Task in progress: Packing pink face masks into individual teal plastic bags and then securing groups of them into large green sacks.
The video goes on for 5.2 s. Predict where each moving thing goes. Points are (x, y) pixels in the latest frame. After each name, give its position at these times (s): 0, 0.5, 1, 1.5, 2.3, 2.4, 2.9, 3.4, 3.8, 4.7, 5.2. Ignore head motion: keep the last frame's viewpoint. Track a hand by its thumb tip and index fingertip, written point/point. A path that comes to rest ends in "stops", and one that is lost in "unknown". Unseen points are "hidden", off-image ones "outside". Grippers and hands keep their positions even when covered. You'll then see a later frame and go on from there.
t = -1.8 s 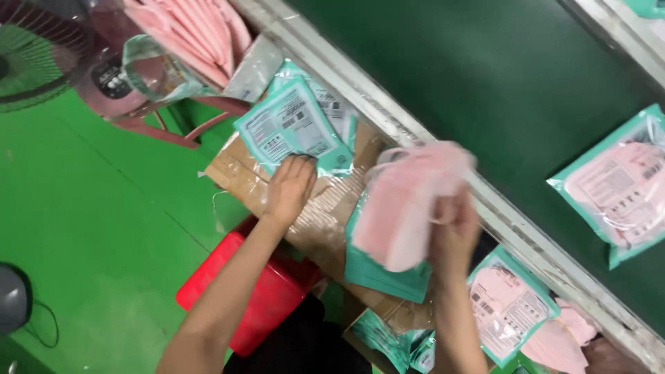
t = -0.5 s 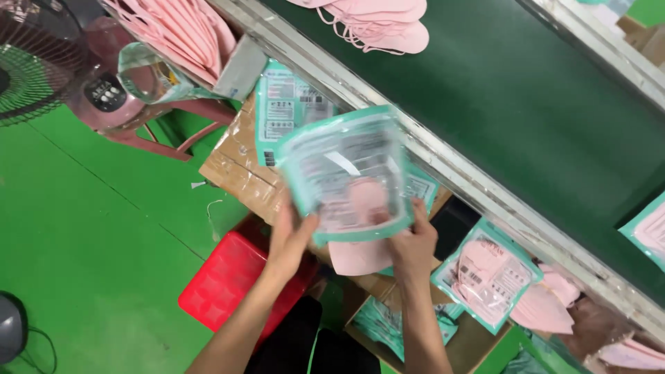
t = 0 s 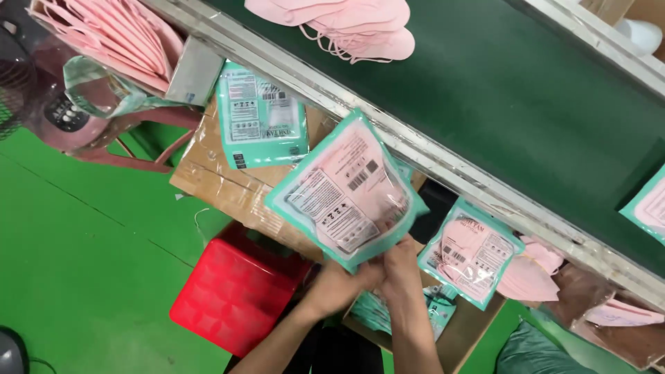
stack of pink face masks: (351, 189) (378, 246) (388, 275) hidden hidden hidden hidden hidden hidden hidden hidden
teal plastic mask bag: (348, 190) (380, 236) (384, 264) (578, 165) (611, 150) stops
stack of pink face masks: (341, 23) (341, 23) (341, 23) (337, 18) (455, 75) (462, 72) (455, 120) (299, 179) (329, 212) outside outside
teal plastic mask bag: (262, 116) (262, 116) (262, 116) (262, 116) (262, 116) (262, 116) (256, 105) (257, 109) (292, 151) outside outside
left hand: (370, 274)/(371, 263) (347, 234)/(344, 220) (367, 242)/(368, 235) (373, 79)/outside (429, 114)/outside (439, 109)/(427, 2) (297, 144)/(294, 127) (282, 168)/(285, 150) (305, 216)/(312, 201) outside outside
right hand: (374, 233)/(373, 228) (425, 241)/(442, 223) (438, 243)/(440, 242) (556, 177)/(593, 172) (431, 105)/(466, 56) (432, 102)/(482, 40) (466, 121)/(467, 108) (306, 161)/(314, 149) (340, 206)/(352, 195) outside outside

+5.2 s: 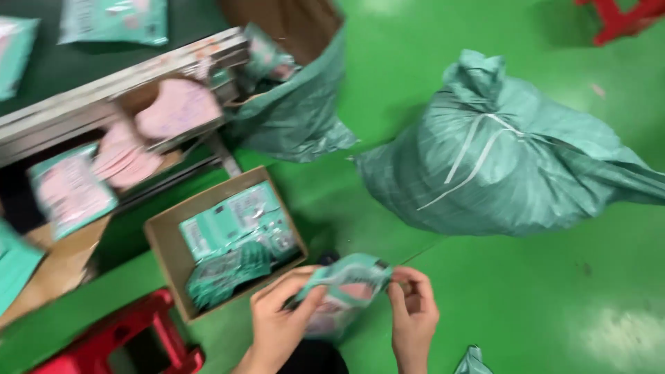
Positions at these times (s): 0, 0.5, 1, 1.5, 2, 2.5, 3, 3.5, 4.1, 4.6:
stack of pink face masks: (341, 301) (353, 189) (376, 167) (363, 131) hidden hidden hidden hidden hidden hidden
teal plastic mask bag: (343, 294) (355, 184) (376, 161) (367, 125) (298, 69) hidden hidden hidden hidden hidden
large full green woven sack: (504, 161) (504, 161) (504, 161) (504, 161) (504, 161) (494, 163) (527, 147) (499, 155) (532, 150) (513, 152)
left hand: (320, 291)/(319, 282) (325, 163)/(328, 164) (353, 133)/(357, 134) (351, 109)/(350, 109) (286, 60)/(285, 53) (561, 181)/(586, 168) (594, 192)/(600, 189) (551, 218)/(547, 219) (595, 197)/(583, 188) (613, 169)/(623, 167)
right hand: (392, 287)/(406, 267) (388, 178)/(387, 175) (407, 162)/(407, 163) (387, 125)/(389, 134) (374, 108)/(382, 90) (631, 215)/outside (653, 189)/(658, 178) (623, 200)/(610, 202) outside unknown

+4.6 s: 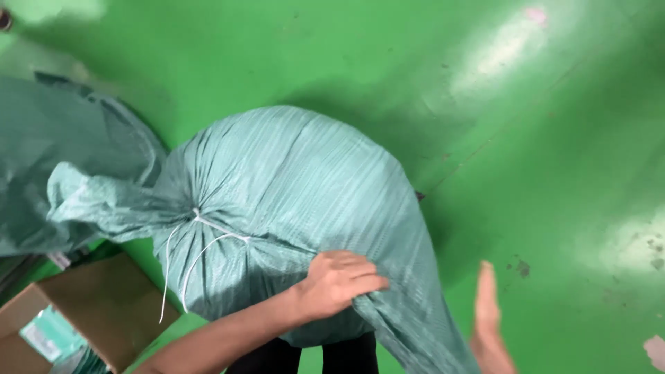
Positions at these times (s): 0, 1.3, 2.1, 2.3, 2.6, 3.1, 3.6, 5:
large full green woven sack: (296, 223) (298, 217) (300, 223) (310, 225) (310, 227) (302, 215) (291, 226) (285, 251)
white tie string: (220, 235) (220, 235) (297, 243) (295, 251) (291, 246) (299, 237) (325, 248) (327, 239)
left hand: (371, 284)/(384, 281) (378, 265)/(380, 253) (375, 266)/(364, 265) (381, 269)/(363, 261) (372, 250)/(362, 256) (366, 238)/(361, 234) (385, 264)/(378, 272) (396, 254)/(362, 243)

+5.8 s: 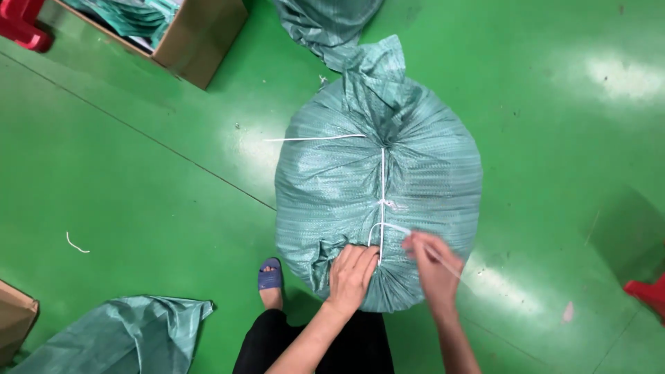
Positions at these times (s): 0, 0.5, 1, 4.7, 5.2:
large full green woven sack: (378, 192) (369, 203) stops
white tie string: (382, 213) (379, 218) (382, 223) hidden (257, 176)
orange tape dispenser: hidden hidden hidden (129, 315) (202, 304)
left hand: (377, 258)/(376, 249) (374, 251)/(373, 242) (367, 272)/(365, 266) unknown
right hand: (416, 238)/(412, 231) (385, 257)/(379, 253) (388, 260)/(384, 252) (126, 312)/(139, 309) (197, 323)/(222, 301)

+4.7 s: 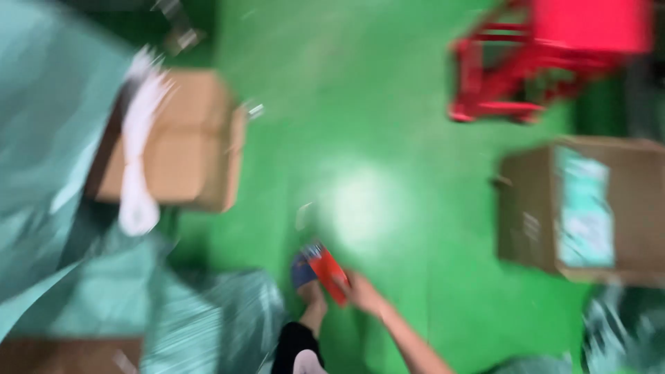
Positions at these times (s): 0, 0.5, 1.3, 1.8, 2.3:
orange tape dispenser: (327, 272) outside outside outside outside
right hand: (335, 277)/(336, 275) outside outside outside outside

